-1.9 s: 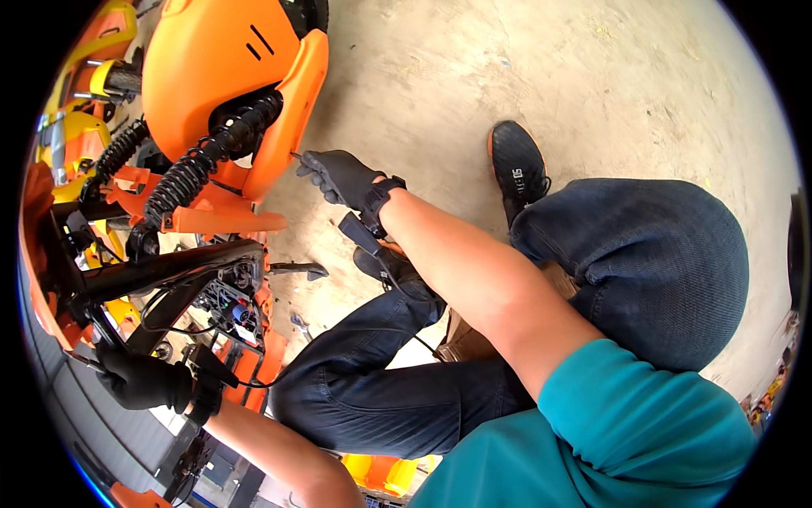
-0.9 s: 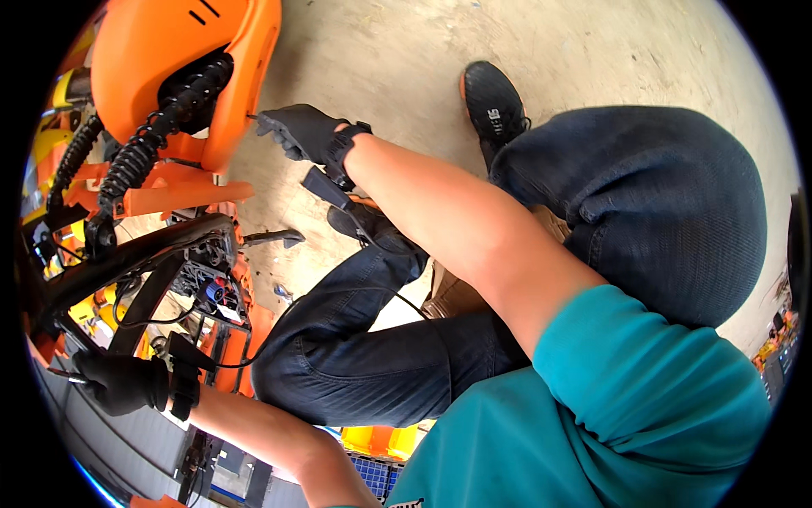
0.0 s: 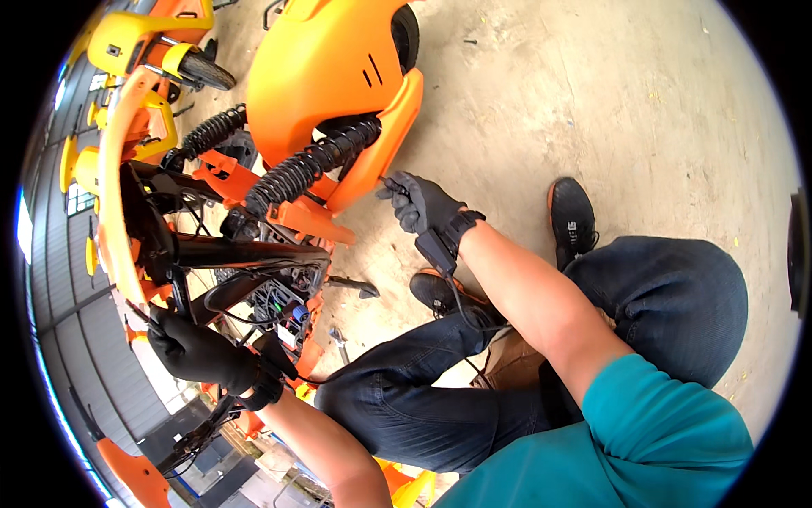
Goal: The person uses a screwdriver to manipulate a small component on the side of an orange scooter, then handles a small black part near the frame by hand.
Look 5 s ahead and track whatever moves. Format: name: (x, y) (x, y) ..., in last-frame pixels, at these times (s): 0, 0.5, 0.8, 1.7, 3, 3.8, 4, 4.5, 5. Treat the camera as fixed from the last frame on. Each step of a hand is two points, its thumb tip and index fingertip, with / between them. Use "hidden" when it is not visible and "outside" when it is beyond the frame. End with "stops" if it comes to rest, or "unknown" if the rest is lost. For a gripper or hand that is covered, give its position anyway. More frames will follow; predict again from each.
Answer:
thin silver screwdriver shaft: (145, 317) (149, 319) (150, 317) (147, 317) (151, 318) (153, 317) (160, 321) (327, 247) (406, 200)
left hand: (158, 313)/(162, 306) (161, 315)/(165, 307) (162, 314)/(166, 307) (155, 315)/(181, 327) (156, 314)/(182, 324) (164, 314)/(184, 322) (167, 317)/(176, 311) (329, 258)/(339, 245) (398, 205)/(409, 217)
right hand: (396, 170)/(384, 192) (394, 173)/(386, 194) (393, 173)/(386, 196) (391, 177)/(389, 200) (400, 177)/(389, 196) (403, 189)/(396, 190) (405, 189)/(398, 186) (417, 191)/(411, 186) (408, 199)/(400, 194)

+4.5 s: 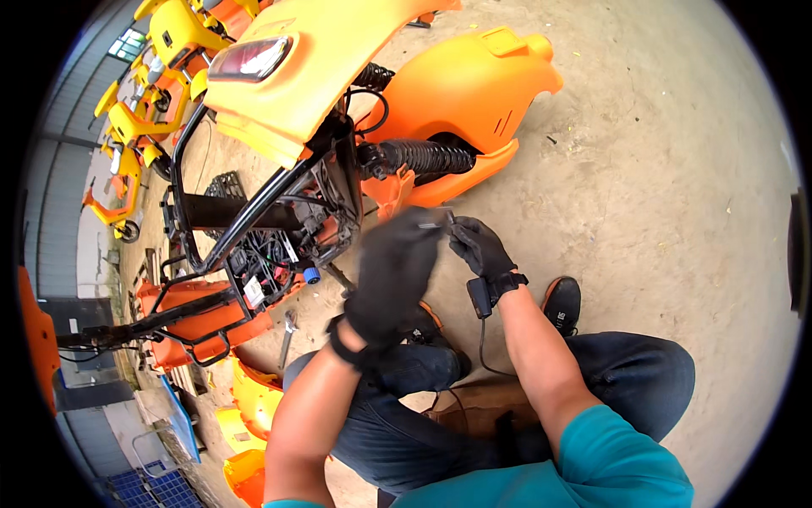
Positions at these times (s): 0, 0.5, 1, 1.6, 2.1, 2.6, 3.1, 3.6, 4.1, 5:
short dark socket driver bit: (450, 218) (442, 216) stops
thin silver screwdriver shaft: (434, 225) (454, 230) (445, 235) (450, 242) (448, 238) (447, 231) (450, 225) (456, 228) (468, 245) (466, 239)
left hand: (432, 234)/(443, 229) (448, 231)/(448, 245) (442, 232)/(440, 241) (433, 226)/(445, 241) (440, 252)/(447, 252) (439, 261)/(442, 254) (419, 254)/(422, 236) (438, 223)/(440, 227) (439, 227)/(440, 228) (439, 216)/(446, 225)
right hand: (461, 229)/(456, 222) (454, 230)/(448, 223) (455, 225)/(445, 223) (456, 221)/(443, 221) (453, 222)/(439, 223) (452, 221)/(440, 221) (450, 226)/(439, 226) (457, 231)/(446, 228) (471, 244)/(458, 246) (482, 247)/(475, 248)

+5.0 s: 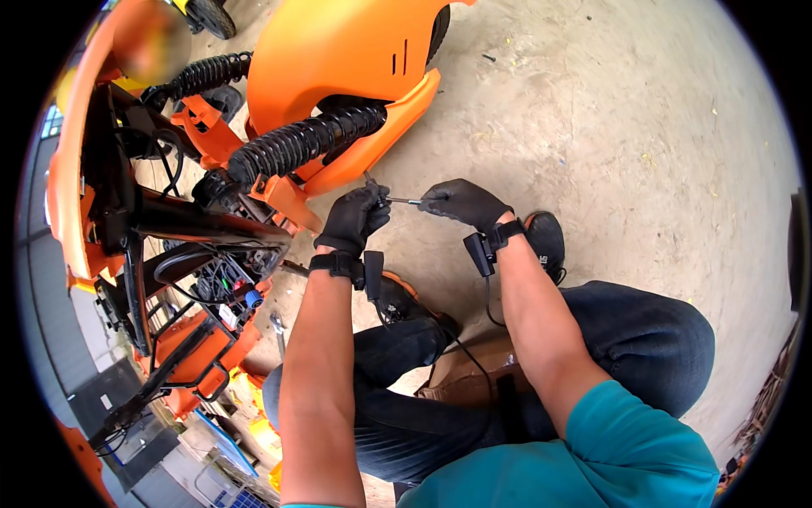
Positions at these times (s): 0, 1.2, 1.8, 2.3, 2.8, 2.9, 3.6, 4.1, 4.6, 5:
short dark socket driver bit: (373, 188) (371, 187) (370, 186) (367, 181) (368, 179) (371, 177) (359, 173) (355, 171) (361, 176) (362, 174)
thin silver screwdriver shaft: (411, 201) (410, 188) (408, 190) (409, 189) (414, 184) (415, 177) (407, 171) (403, 150) (407, 171) (414, 173)
left hand: (373, 185)/(385, 191) (369, 182)/(385, 192) (371, 181)/(385, 191) (381, 177)/(386, 193) (380, 175)/(389, 194) (389, 177)/(394, 190) (360, 175)/(373, 185) (364, 172)/(376, 182) (370, 179)/(380, 187) (370, 179)/(379, 185)
right hand: (431, 206)/(425, 207) (440, 164)/(436, 163) (437, 170)/(435, 172) (437, 166)/(435, 169) (439, 157)/(437, 158) (429, 148)/(428, 148) (417, 155)/(407, 161) (413, 146)/(407, 148) (422, 153)/(415, 158) (440, 154)/(429, 158)

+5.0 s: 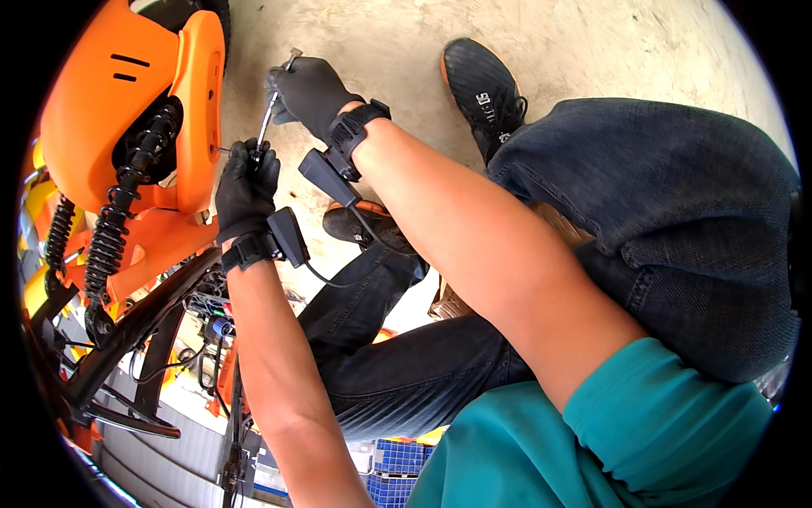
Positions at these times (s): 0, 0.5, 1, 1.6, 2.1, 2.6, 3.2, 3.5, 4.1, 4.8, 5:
thin silver screwdriver shaft: (270, 108) (285, 102) (177, 196) (146, 389) (169, 396) (186, 383) (107, 225) (171, 283) (126, 286) (94, 287) (100, 293)
left hand: (237, 148)/(252, 144) (246, 148)/(259, 137) (213, 246)/(217, 228) (141, 353)/(138, 321) (147, 382)/(149, 354) (147, 359)/(147, 341) (121, 323)/(146, 300) (120, 304)/(140, 272) (120, 319)/(113, 300) (143, 327)/(140, 300) (145, 333)/(158, 296)
right hand: (273, 72)/(268, 84) (289, 66)/(286, 78) (179, 92)/(172, 136) (68, 372)/(104, 344) (99, 343)/(125, 331) (105, 332)/(149, 328) unknown

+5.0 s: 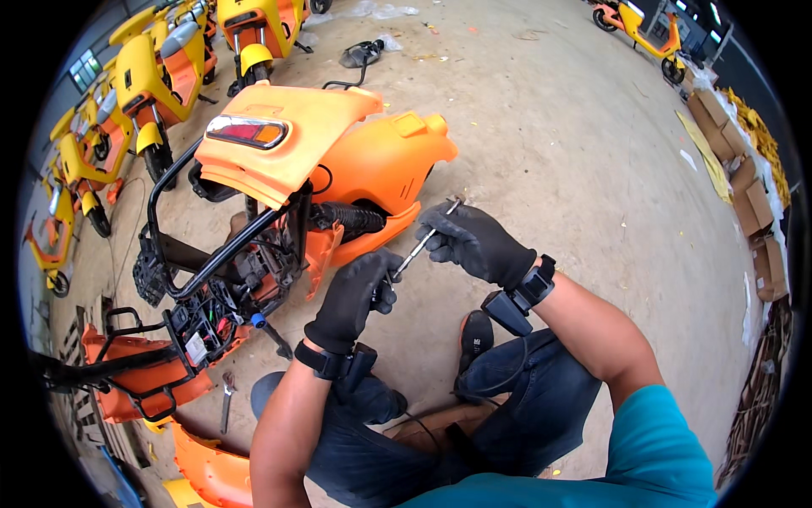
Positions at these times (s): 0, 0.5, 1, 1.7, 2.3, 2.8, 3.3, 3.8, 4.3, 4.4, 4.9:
short dark socket driver bit: hidden hidden (369, 272) (387, 252) (375, 245) (383, 243) (377, 244) (366, 253) (370, 258) (368, 261) (391, 257)
thin silver screwdriver shaft: (422, 241) (486, 171) (430, 242) (429, 230) (418, 241) (414, 240) (408, 250) (404, 269) (385, 289) (387, 291) (400, 277)
left hand: (389, 263)/(402, 267) (394, 279)/(400, 289) (360, 248)/(384, 254) (379, 252)/(398, 259) (370, 247)/(389, 252) (376, 251)/(390, 251) (372, 249)/(389, 253) (357, 248)/(380, 256) (365, 249)/(385, 255) (362, 249)/(383, 253) (385, 260)/(404, 270)
right hand: (439, 212)/(428, 222) (487, 167)/(474, 181) (432, 222)/(422, 236) (435, 218)/(421, 223) (427, 230)/(413, 232) (427, 230)/(409, 230) (423, 235)/(407, 236) (440, 226)/(406, 256) (414, 294)/(396, 289) (420, 295)/(400, 288) (413, 260)/(405, 240)

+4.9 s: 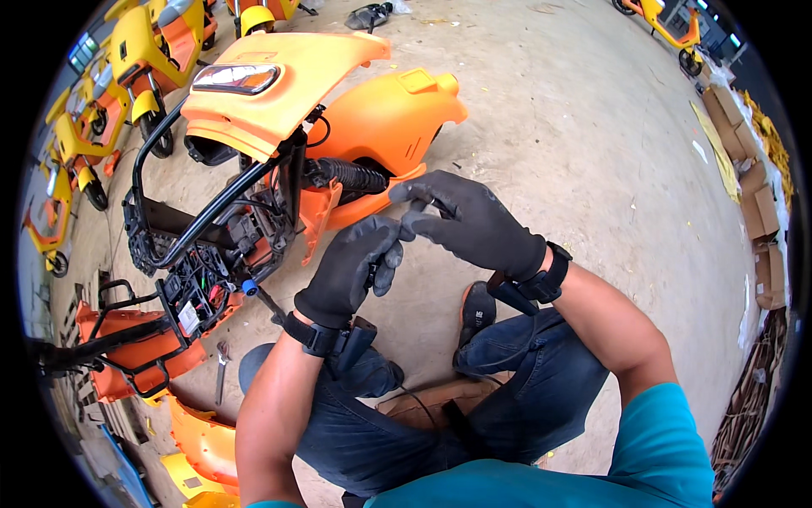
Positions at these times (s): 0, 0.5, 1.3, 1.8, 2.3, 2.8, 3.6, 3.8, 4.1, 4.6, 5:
short dark socket driver bit: (391, 222) (417, 219) (446, 171) (437, 194) (440, 189) (433, 200) stops
thin silver screwdriver shaft: (400, 244) (414, 229) (426, 174) (427, 202) (424, 206) (417, 214) (406, 227) stops
left hand: (384, 225)/(404, 236) (394, 233)/(410, 222) (407, 236)/(414, 221) (398, 247)/(401, 241) (399, 240)/(399, 229) (383, 222)/(399, 236) (381, 214)/(404, 238) (389, 215)/(404, 240) (392, 216)/(405, 243) (392, 256)/(399, 241) (388, 260)/(397, 245)
right hand: (415, 225)/(408, 203) (428, 242)/(421, 221) (436, 190)/(428, 195) (430, 217)/(424, 216) (431, 213)/(423, 214) (425, 216)/(427, 223) (427, 225)/(427, 226) (426, 226)/(424, 226) (427, 222)/(426, 223) stops

